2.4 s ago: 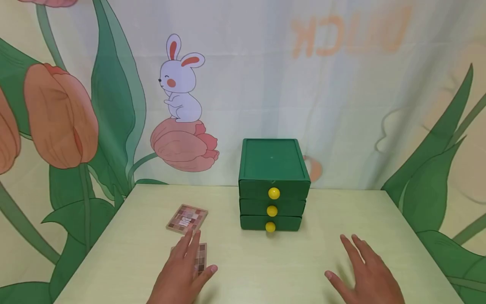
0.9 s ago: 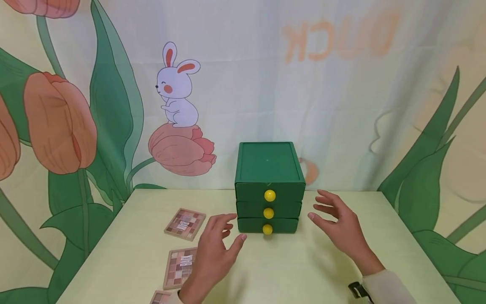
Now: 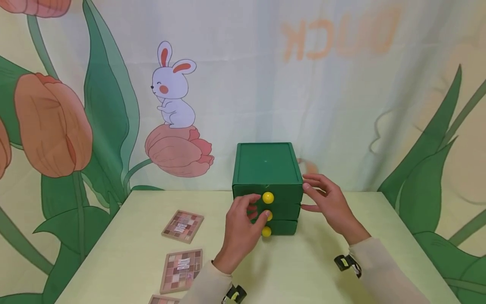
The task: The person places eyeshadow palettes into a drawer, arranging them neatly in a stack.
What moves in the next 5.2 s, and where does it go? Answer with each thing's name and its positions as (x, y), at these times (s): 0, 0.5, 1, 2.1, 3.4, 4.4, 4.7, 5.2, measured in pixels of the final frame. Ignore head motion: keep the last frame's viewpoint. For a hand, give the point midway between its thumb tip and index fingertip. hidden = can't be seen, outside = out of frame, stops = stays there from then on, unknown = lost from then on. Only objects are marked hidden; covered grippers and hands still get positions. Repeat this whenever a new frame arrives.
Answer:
green drawer with yellow knob: (268, 193) (268, 193) (268, 194) (269, 197) (272, 211) (273, 220) stops
left hand: (264, 201) (272, 196) (272, 193) (271, 200) (274, 218) (277, 236) (277, 239) (277, 241)

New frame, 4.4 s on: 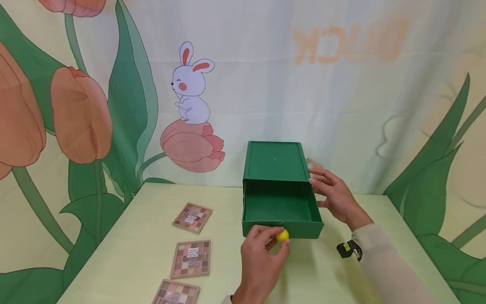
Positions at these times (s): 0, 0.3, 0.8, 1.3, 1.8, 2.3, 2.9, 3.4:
left hand: (285, 229) (285, 232) (285, 233) (284, 233) (281, 234) (261, 236) (236, 243) (209, 261)

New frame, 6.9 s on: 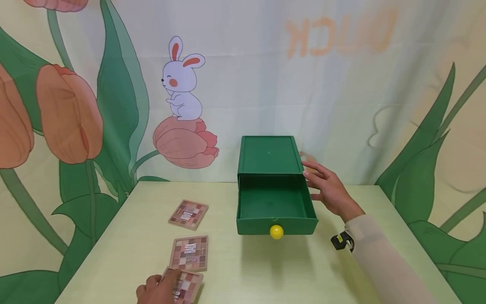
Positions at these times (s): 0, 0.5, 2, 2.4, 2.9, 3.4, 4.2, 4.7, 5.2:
pink eyeshadow palette: (182, 287) (186, 273) (234, 198) (252, 189) (273, 191) (280, 195) (285, 202) (286, 205) (288, 206)
left hand: (195, 280) (197, 266) (241, 197) (256, 191) (274, 192) (281, 197) (284, 200) (286, 202) (287, 204)

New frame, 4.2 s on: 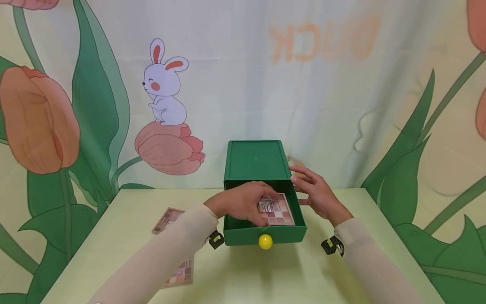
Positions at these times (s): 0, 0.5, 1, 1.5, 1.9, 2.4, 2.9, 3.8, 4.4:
left hand: (272, 206) (274, 208) (275, 210) (275, 210) (275, 208) (260, 195) (238, 188) (207, 216) (194, 243)

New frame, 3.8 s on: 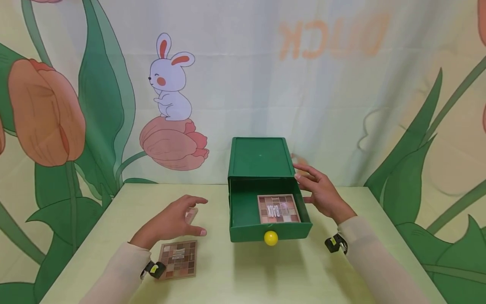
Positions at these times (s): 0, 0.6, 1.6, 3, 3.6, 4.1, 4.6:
pink eyeshadow palette: (178, 259) (178, 259) (177, 265) (181, 220) (221, 199) (254, 197) (265, 199)
left hand: (210, 212) (197, 239) (194, 254) (202, 208) (236, 192) (264, 190) (272, 193)

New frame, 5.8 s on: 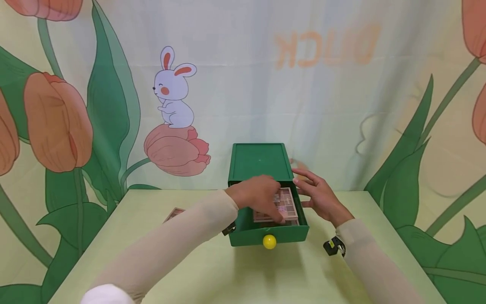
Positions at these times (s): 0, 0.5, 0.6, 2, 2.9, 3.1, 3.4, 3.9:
left hand: (278, 205) (280, 208) (280, 208) (278, 202) (244, 184) (237, 184) (222, 188) (204, 200)

